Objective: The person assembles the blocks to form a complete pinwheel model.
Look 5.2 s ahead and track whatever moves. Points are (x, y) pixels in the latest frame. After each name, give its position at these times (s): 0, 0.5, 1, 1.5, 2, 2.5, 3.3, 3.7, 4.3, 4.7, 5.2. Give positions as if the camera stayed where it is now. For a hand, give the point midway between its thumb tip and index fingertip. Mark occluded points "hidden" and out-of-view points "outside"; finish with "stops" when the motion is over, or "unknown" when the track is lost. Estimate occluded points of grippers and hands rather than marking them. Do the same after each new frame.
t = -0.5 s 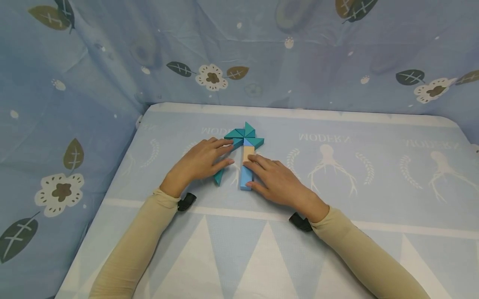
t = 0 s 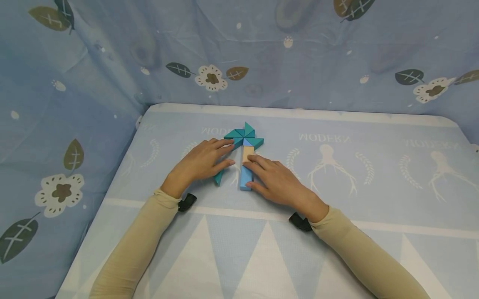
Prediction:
teal triangular block: (219, 178) (219, 178) (219, 178) (219, 178) (219, 173) (219, 173) (219, 172) (221, 169) (225, 165) (225, 164) (231, 158)
left hand: (232, 154) (233, 154) (233, 154) (220, 158) (216, 171) (217, 174) (216, 172) (219, 169) (224, 168) (226, 169) (231, 164)

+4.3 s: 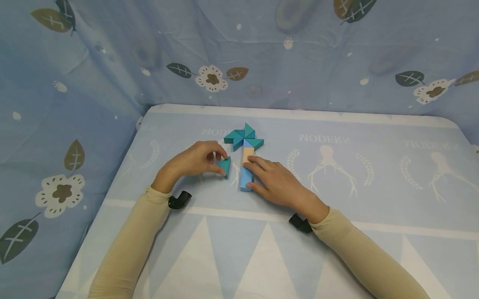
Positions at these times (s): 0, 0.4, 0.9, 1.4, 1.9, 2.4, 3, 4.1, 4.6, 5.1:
teal triangular block: (225, 166) (225, 165) (231, 159) (233, 158) (236, 156) (239, 152) stops
left hand: (224, 168) (227, 170) (232, 165) (226, 168) (231, 167) (234, 164) stops

